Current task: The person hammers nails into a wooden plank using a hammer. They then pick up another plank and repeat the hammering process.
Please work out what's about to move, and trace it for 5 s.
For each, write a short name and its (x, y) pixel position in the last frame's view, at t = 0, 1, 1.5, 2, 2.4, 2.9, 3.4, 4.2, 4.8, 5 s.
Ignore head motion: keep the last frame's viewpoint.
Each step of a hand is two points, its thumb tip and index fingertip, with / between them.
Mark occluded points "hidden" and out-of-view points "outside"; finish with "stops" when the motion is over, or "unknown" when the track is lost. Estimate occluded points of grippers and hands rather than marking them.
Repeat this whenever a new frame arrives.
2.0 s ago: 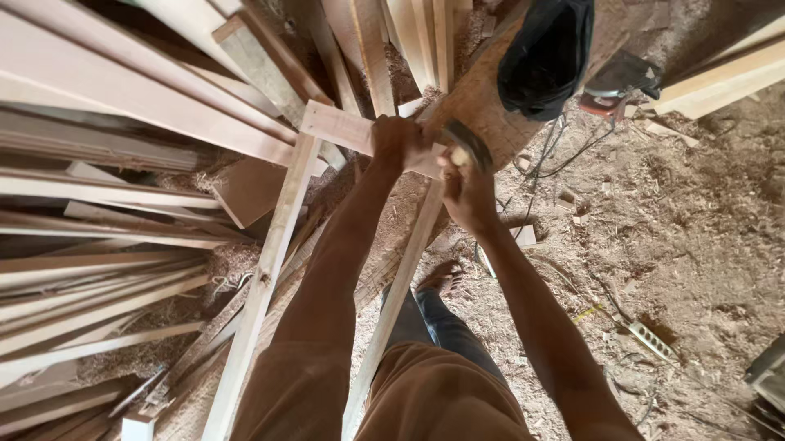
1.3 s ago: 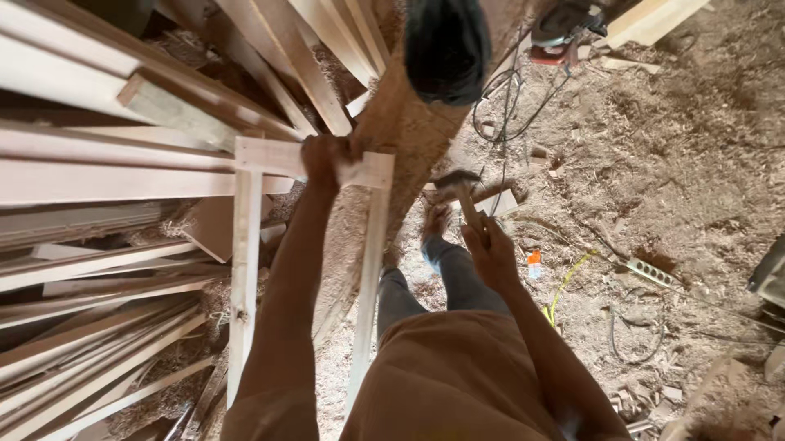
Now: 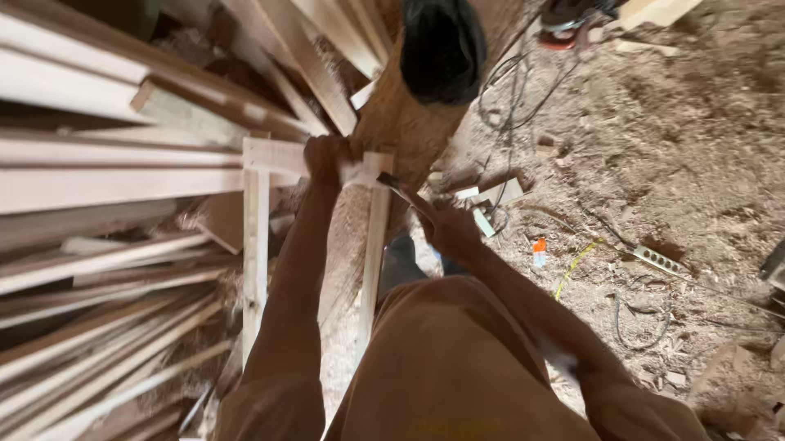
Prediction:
claw hammer with wooden handle: (408, 198) (404, 179) (400, 165) (378, 169) (378, 169) (378, 169) (378, 169) (378, 169) (387, 182) (366, 199)
left hand: (357, 133)/(346, 157) (341, 134)/(336, 160) (342, 136)/(341, 163) (388, 159)/(367, 150) (402, 177)/(383, 149) (398, 161)/(384, 147) (380, 166)/(365, 154) (387, 177)/(381, 172) (385, 169)/(379, 168) (385, 170)/(379, 168)
right hand: (416, 216)/(408, 189) (396, 198)/(407, 176) (407, 176)/(423, 151) (450, 51)/(452, 45) (459, 69)/(456, 47) (447, 65)/(452, 62) (389, 168)/(394, 164) (391, 171)/(394, 163) (434, 196)/(438, 177) (427, 202)/(422, 172)

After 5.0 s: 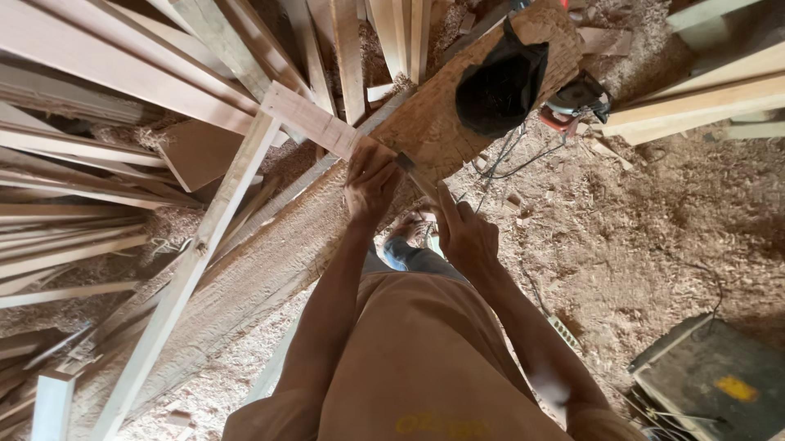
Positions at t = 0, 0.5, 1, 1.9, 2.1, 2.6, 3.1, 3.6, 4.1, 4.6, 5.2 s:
claw hammer with wooden handle: (423, 184) (419, 180) (444, 183) (458, 203) (439, 206) (436, 206) (430, 207) (441, 190) (423, 199) (456, 193) (423, 190)
left hand: (399, 167)/(395, 163) (403, 169)/(397, 165) (401, 189)/(365, 171) (410, 189)/(379, 164) (411, 186)/(379, 163) (408, 186)/(378, 162) stops
right hand: (438, 211)/(444, 182) (438, 206)/(444, 176) (459, 203)/(467, 175) (459, 209)/(454, 206) (437, 216)/(433, 219) (426, 218)/(425, 220) (421, 210)/(416, 217) (449, 202)/(449, 185) (453, 195)/(446, 170) (455, 192)/(450, 165) (445, 195)/(431, 186)

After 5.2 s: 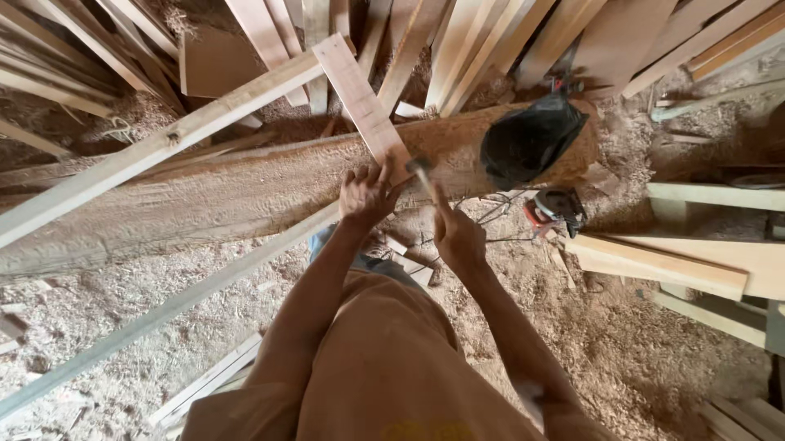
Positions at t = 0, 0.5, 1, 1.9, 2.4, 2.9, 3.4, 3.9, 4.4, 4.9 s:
claw hammer with wooden handle: (428, 186) (432, 191) (435, 189) (436, 190) (429, 187) (427, 186) (435, 171) (455, 177) stops
wooden frame of two long legs and a crosspiece: (364, 108) (366, 110) (366, 107) (369, 111) (363, 102) (359, 96) (367, 106) (367, 104) (367, 105) (272, 244)
left hand: (403, 183)/(386, 149) (406, 185)/(389, 153) (371, 203)/(350, 180) (373, 207)/(356, 184) (368, 205)/(357, 180) (370, 198)/(353, 176) (379, 202)/(364, 174) (355, 219)/(341, 191) (203, 140)/(182, 114) (122, 275)/(102, 269)
right hand: (439, 207)/(432, 192) (453, 215)/(451, 203) (439, 204)/(438, 176) (441, 212)/(441, 186) (442, 210)/(438, 184) (429, 209)/(429, 183) (441, 202)/(448, 182) (402, 196)/(413, 222) (346, 184)/(349, 215) (332, 242)/(336, 237)

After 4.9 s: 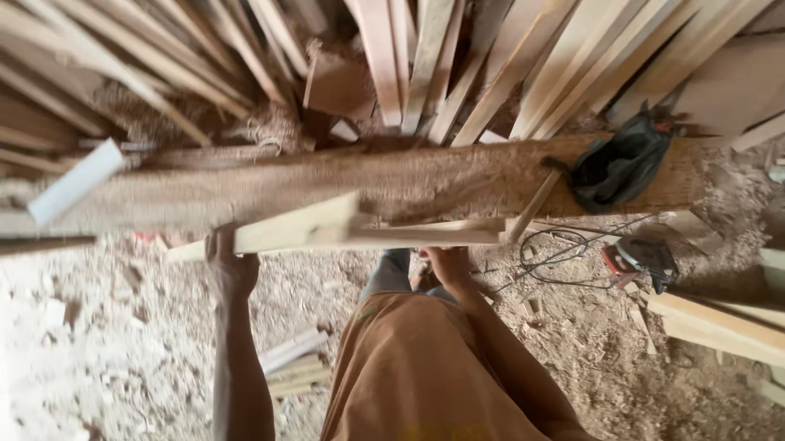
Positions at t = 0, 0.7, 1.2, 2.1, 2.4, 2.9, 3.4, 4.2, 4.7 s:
wooden frame of two long legs and a crosspiece: (368, 233) (305, 344) (272, 351) (240, 380) (218, 381) (194, 373) (169, 380) (133, 380) (101, 396)
left hand: (251, 235)/(240, 227) (263, 329)/(254, 326) (233, 348)/(221, 339) (105, 367)/(139, 362) (80, 333)/(116, 321) (97, 303)/(124, 280) (76, 309)/(115, 277) (98, 315)/(92, 308) (163, 374)/(146, 356)
right hand: (419, 240)/(421, 238) (343, 351)/(351, 330) (315, 367)/(322, 352) (302, 390)/(309, 382) (280, 417)/(284, 396) outside/(249, 412) outside/(205, 420) outside outside

